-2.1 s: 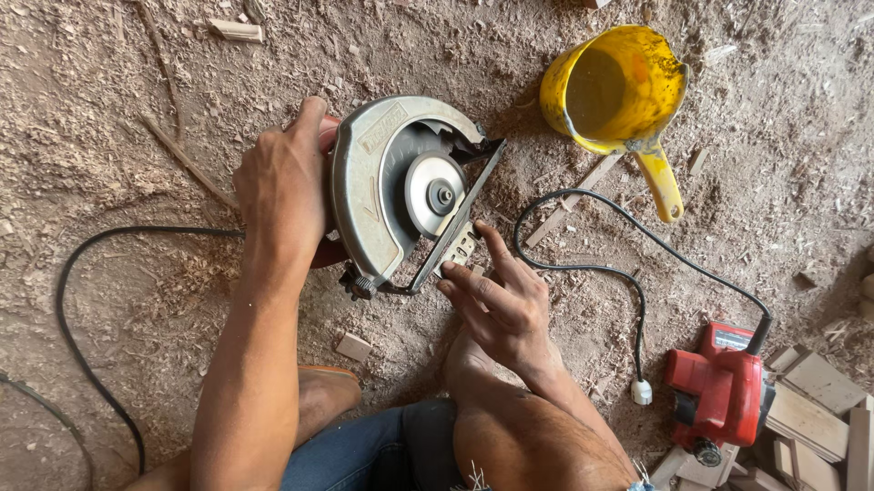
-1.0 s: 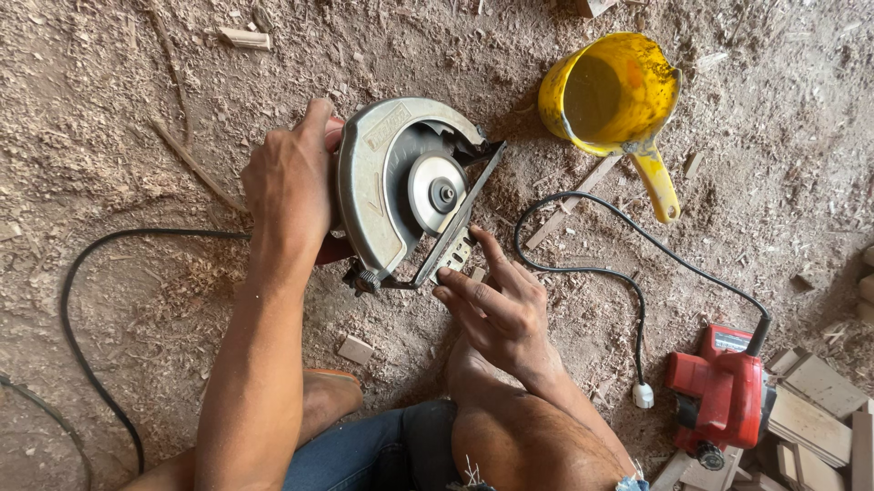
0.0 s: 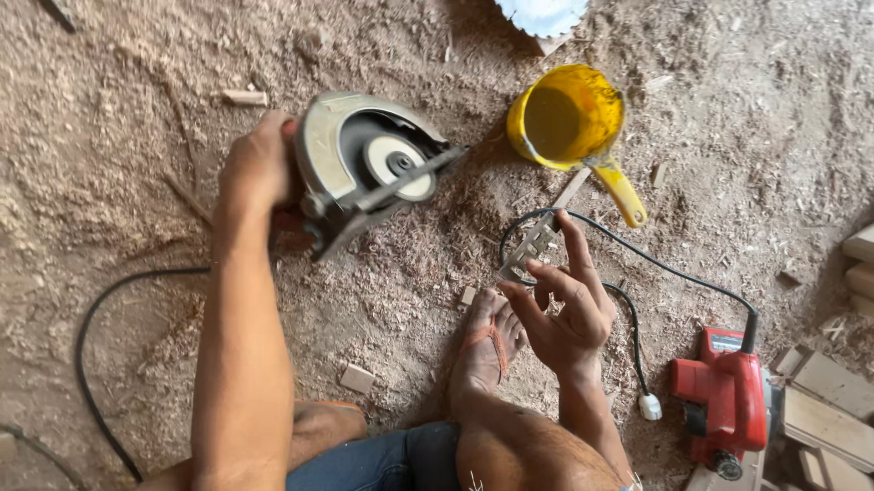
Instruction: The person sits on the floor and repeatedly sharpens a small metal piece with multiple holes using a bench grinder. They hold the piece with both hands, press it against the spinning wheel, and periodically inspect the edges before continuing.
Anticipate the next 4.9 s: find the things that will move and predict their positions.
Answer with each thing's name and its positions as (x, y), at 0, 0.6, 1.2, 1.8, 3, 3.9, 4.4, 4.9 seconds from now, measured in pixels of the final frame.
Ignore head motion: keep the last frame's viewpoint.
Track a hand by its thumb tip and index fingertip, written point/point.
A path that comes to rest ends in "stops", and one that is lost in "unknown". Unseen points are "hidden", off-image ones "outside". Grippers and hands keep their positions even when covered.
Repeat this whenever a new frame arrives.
red and silver circular saw with grinding wheel: (362, 166) (348, 163) (401, 261) stops
small slotted metal planer blade: (530, 245) (594, 261) (738, 252) (799, 299) (809, 231) (816, 230) (812, 222) (826, 242)
left hand: (282, 141)/(289, 135) (248, 97)/(247, 107) (625, 340)/(645, 317) (723, 399)/(754, 341) (802, 400)/(800, 309) (802, 401)/(813, 312) (808, 415)/(826, 325) (811, 411)/(821, 329)
right hand: (503, 284)/(534, 260) (553, 304)/(589, 281) (690, 321)/(722, 286) (751, 361)/(781, 343) (729, 285)/(737, 236) (729, 283)/(764, 240) (722, 269)/(752, 222) (756, 289)/(779, 210)

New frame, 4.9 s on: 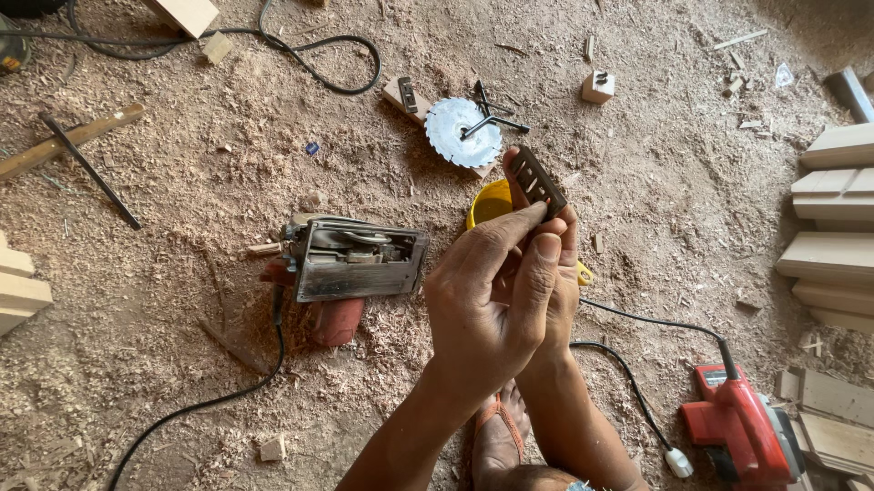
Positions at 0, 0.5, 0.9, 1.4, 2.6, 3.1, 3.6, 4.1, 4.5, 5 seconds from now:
small slotted metal planer blade: (538, 183) (532, 193) (541, 207) (559, 233) hidden (504, 214) (535, 223) (542, 222) (543, 224) (549, 227)
left hand: (549, 244)/(538, 209) (532, 250)/(527, 220) (502, 241)/(521, 231) (552, 248)/(553, 202) (544, 268)/(554, 235) (563, 281)/(575, 252) (545, 270)/(530, 241) (544, 268)/(522, 233) (543, 270)/(521, 232) (535, 270)/(525, 246)
right hand: (552, 229)/(546, 191) (531, 248)/(537, 221) (534, 249)/(546, 221) (584, 260)/(567, 236) (561, 267)/(549, 239) (562, 272)/(551, 242) (562, 265)/(553, 244) (564, 268)/(559, 242) stops

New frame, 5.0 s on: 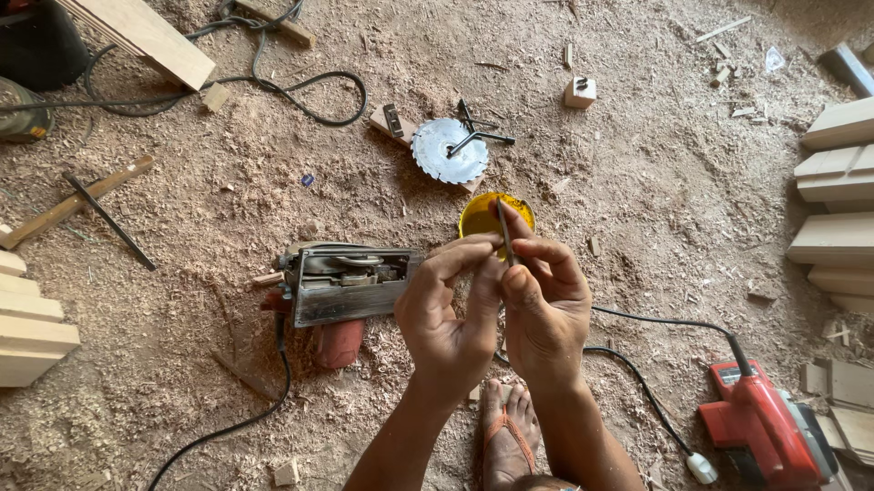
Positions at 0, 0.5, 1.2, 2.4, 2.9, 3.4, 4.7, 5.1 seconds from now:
small slotted metal planer blade: (505, 233) (496, 221) (460, 244) (462, 244) (516, 241) (581, 243) (621, 233) (625, 239)
left hand: (495, 274)/(483, 252) (469, 256)/(476, 243) (428, 239)/(442, 226) (435, 239)/(449, 227) (499, 238)/(518, 224) (562, 237)/(587, 227) (593, 228)/(603, 226) (594, 233)/(605, 232)
right hand: (523, 275)/(521, 245) (486, 264)/(513, 232) (492, 296)/(506, 278) (484, 293)/(500, 271) (536, 284)/(563, 272) (592, 285)/(629, 277) (629, 275)/(670, 273) (634, 280)/(675, 279)

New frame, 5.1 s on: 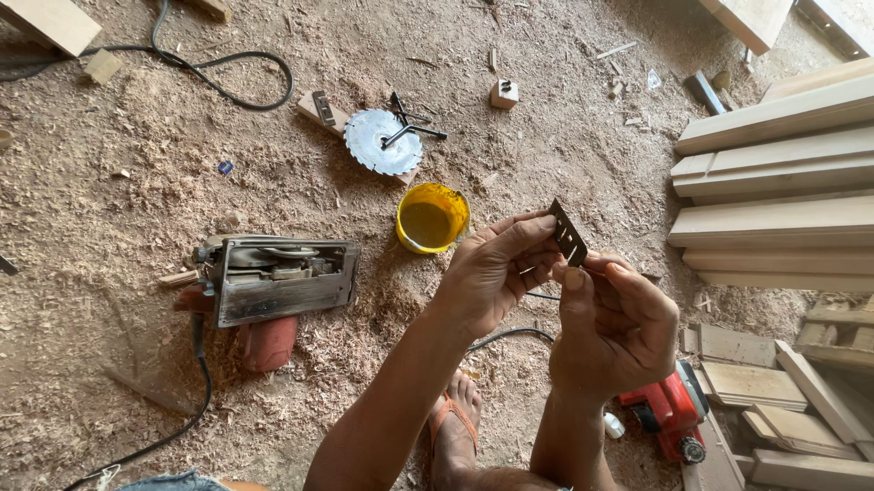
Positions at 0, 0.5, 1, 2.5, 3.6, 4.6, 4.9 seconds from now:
red and silver circular saw with grinding wheel: (277, 288) (277, 288) (277, 288) (277, 288) (262, 316) stops
small slotted metal planer blade: (568, 233) (530, 239) (375, 283) hidden (393, 322) (367, 342) (366, 342)
left hand: (538, 227)/(547, 223) (494, 255)/(495, 246) (363, 321)/(363, 308) (86, 397)/(83, 397) (224, 382)/(214, 344) (213, 367)/(223, 351) (216, 371)/(222, 353)
right hand: (578, 277)/(616, 276) (559, 253)/(571, 238) (381, 318)/(393, 258) (456, 269)/(422, 259) (393, 355)/(394, 331) (371, 375)/(363, 355) (370, 376)/(363, 356)

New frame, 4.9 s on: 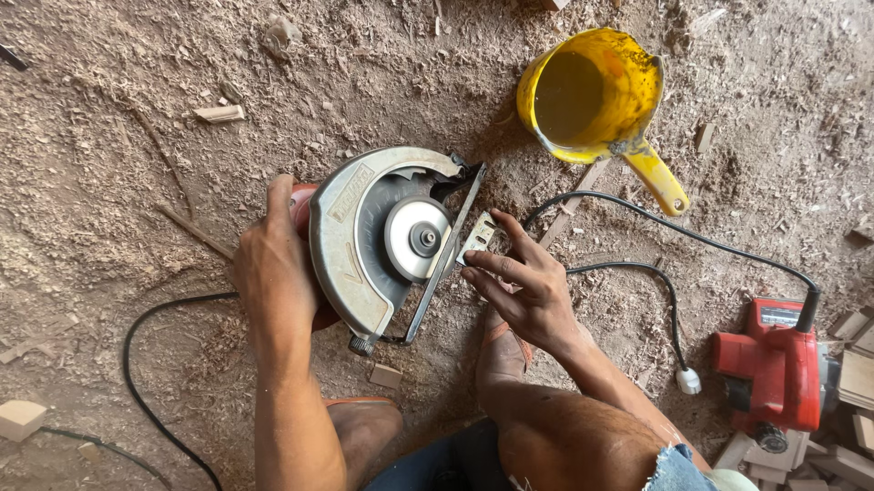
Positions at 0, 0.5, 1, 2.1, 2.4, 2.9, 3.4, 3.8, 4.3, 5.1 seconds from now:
small slotted metal planer blade: (477, 239) (475, 241) (473, 243) (469, 247) (494, 239) (474, 238) (471, 240) (469, 243) (465, 248) (463, 254)
right hand: (470, 282)/(469, 257) (467, 284)/(468, 259) (466, 285)/(465, 261) (461, 291)/(461, 268) (480, 281)/(485, 258) (464, 279)/(466, 256) (460, 282)/(463, 258) (460, 285)/(461, 263) (457, 292)/(458, 267) (457, 295)/(456, 273)

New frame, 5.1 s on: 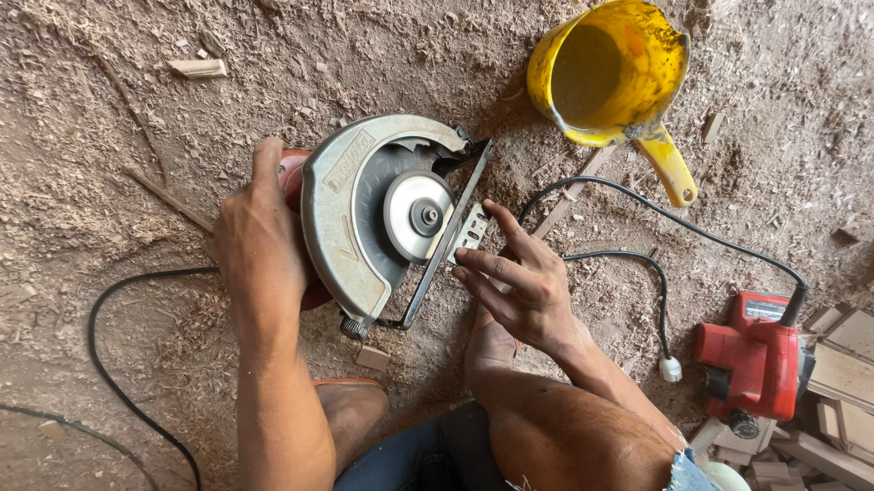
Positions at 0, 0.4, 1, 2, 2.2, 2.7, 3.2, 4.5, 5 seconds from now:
red and silver circular saw with grinding wheel: (380, 222) (380, 222) (380, 219) (379, 216) (380, 215) (380, 212) (380, 211) (386, 199) (383, 200)
small slotted metal planer blade: (468, 233) (465, 237) (465, 240) (460, 247) (459, 249) (457, 252) (455, 254) (536, 260) (616, 226)
left hand: (276, 173)/(285, 145) (276, 172)/(285, 144) (278, 171)/(284, 145) (279, 170)/(284, 142) (276, 166)/(285, 141) (273, 160)/(283, 139) (273, 161)/(282, 137) (274, 155)/(283, 135) (280, 151)/(288, 123)
right hand: (460, 276)/(460, 253) (457, 281)/(460, 257) (455, 286)/(456, 262) (451, 294)/(452, 268) (451, 295)/(451, 271) (450, 297)/(450, 274) (447, 302)/(448, 276) (574, 299)/(559, 274) (677, 230)/(620, 231)

